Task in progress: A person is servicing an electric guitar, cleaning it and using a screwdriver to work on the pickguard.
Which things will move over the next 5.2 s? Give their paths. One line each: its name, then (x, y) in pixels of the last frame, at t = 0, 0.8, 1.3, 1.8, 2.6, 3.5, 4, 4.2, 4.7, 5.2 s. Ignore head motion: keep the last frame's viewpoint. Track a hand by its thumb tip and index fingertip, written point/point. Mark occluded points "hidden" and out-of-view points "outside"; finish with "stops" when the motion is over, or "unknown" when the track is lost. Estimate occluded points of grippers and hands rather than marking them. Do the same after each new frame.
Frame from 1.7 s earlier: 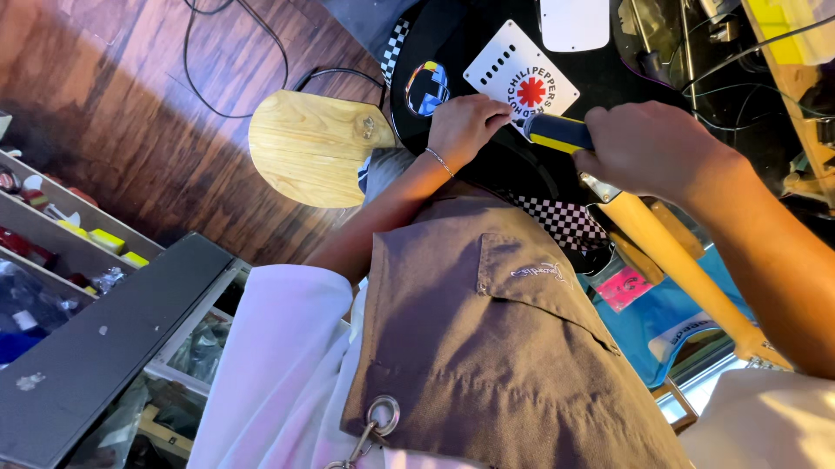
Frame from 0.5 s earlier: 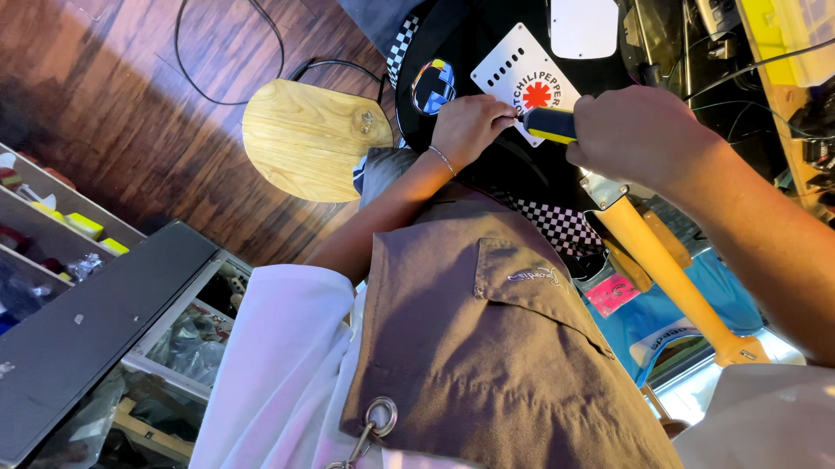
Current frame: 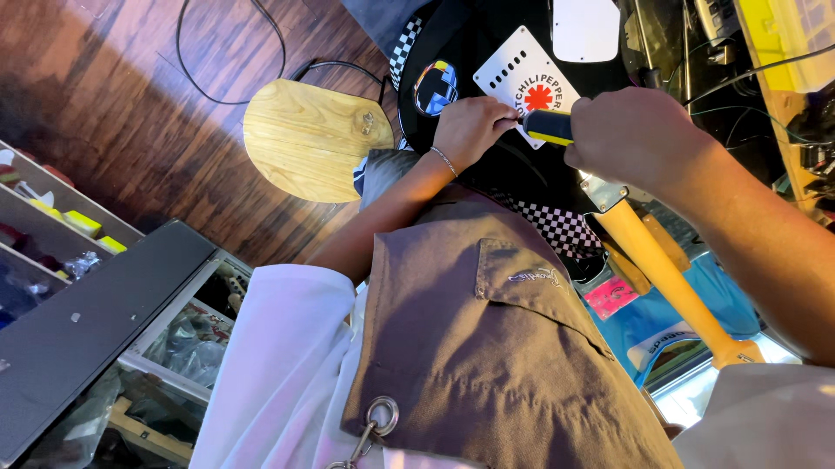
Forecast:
yellow and black electric screwdriver: (555, 128) (522, 120) hidden hidden hidden (554, 85) (664, 75) (655, 74) (647, 90) (637, 83)
left hand: (517, 122)/(514, 119) (512, 124)/(510, 120) (505, 126)/(505, 122) (502, 125)/(505, 121) (501, 119)/(499, 126) (532, 91)/(544, 99) (553, 89)/(566, 104) (589, 102)/(595, 108) (576, 131)/(577, 126) (555, 64)/(553, 63)
right hand: (578, 149)/(603, 141) (570, 134)/(567, 131) (550, 151)/(544, 135) (549, 144)/(544, 127) (568, 128)/(565, 142) (542, 130)/(571, 97) (603, 116)/(628, 105) (601, 114)/(621, 107) (593, 128)/(613, 123) (605, 129)/(620, 113)

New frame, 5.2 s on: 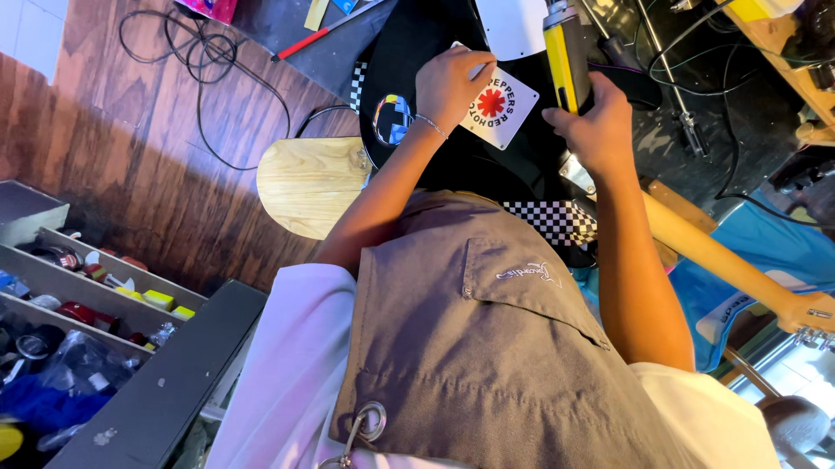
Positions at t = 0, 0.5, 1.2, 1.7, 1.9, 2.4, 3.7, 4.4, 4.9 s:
yellow and black electric screwdriver: (568, 63) (573, 72) (550, 79) (536, 76) (533, 72) (506, 64) hidden (484, 66) (600, 6)
left hand: (493, 64)/(493, 63) (491, 68)/(489, 65) (491, 75)/(488, 67) (493, 77)/(487, 68) (492, 76)/(487, 68) (491, 76)/(486, 69) (489, 74)/(478, 80) (488, 71)/(488, 65) (452, 58)/(464, 50)
right hand: (550, 115)/(562, 95) (558, 122)/(573, 97) (571, 103)/(581, 74) (560, 99)/(573, 70) (557, 96)/(572, 69) (559, 62)/(556, 62) (541, 63)/(532, 81) (576, 48)/(552, 76) (606, 58)/(629, 17)

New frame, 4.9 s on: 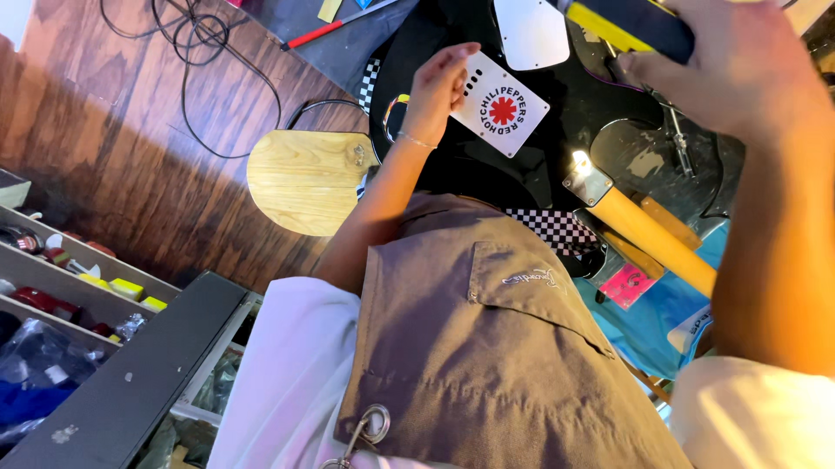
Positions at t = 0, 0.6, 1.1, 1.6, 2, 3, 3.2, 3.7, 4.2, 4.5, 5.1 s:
yellow and black electric screwdriver: (629, 23) (529, 154) (534, 163) (578, 144) (601, 131) (627, 149) (629, 151) (614, 138) (594, 124) (593, 119) (563, 105)
left hand: (471, 60)/(483, 53) (518, 178)/(534, 176) (522, 179)/(531, 176) (536, 173)/(540, 171) (546, 165)/(557, 156) (550, 112)/(551, 110) (548, 111)/(549, 110) (540, 113)/(543, 112) stops
right hand: (630, 74)/(656, 37) (520, 191)/(541, 163) (522, 192)/(544, 162) (545, 181)/(570, 163) (550, 168)/(573, 159) (579, 172)/(598, 165) (584, 176)/(601, 172) (628, 164)/(645, 138) (618, 144)/(643, 138) (617, 143)/(643, 131) (632, 129)/(613, 151)

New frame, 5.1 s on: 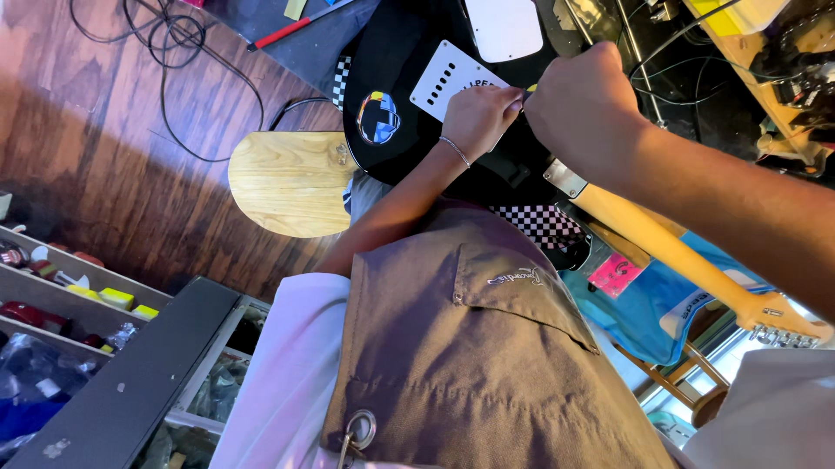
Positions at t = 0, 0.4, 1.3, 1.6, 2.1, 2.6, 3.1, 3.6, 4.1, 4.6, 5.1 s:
yellow and black electric screwdriver: (535, 94) hidden hidden (545, 102) (630, 65) (525, 105) (612, 109) (630, 65) (582, 17) (578, 12) outside
left hand: (517, 102)/(521, 101) (512, 101)/(518, 104) (512, 101)/(511, 113) (516, 87)/(521, 82) (476, 66)/(519, 65) (497, 97)/(515, 102) (541, 102)/(542, 95) (516, 37)/(525, 2) (508, 40)/(515, 40) (508, 50)/(518, 9) (509, 53)/(506, 5)
right hand: (605, 116)/(588, 140) (580, 107)/(575, 123) (592, 105)/(577, 118) (605, 100)/(593, 108) (620, 99)/(613, 73) (506, 133)/(540, 102) (548, 126)/(581, 114) (570, 88)/(603, 77) (536, 58)/(564, 32) (535, 51)/(564, 29) (533, 28)/(559, 1)

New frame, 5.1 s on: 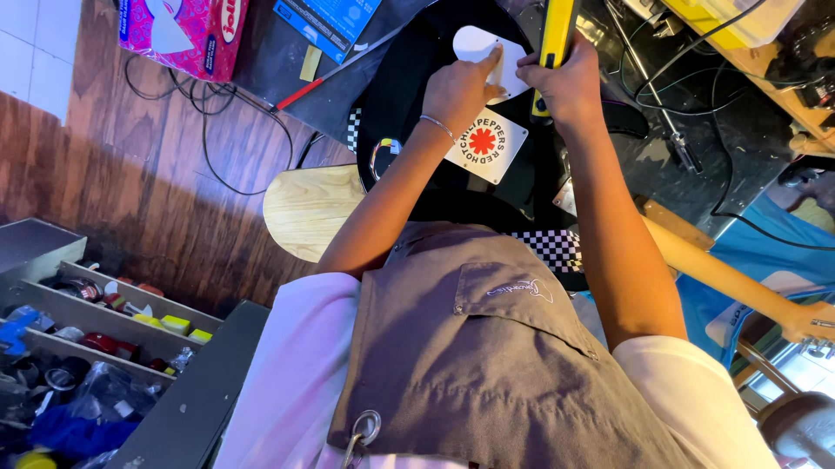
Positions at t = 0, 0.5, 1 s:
yellow and black electric screwdriver: (557, 31) (527, 19) (525, 20)
left hand: (504, 90)/(497, 46) (501, 67)/(499, 56) (504, 69)/(490, 45)
right hand: (519, 72)/(543, 45) (503, 37)/(517, 13) (507, 33)/(519, 9)

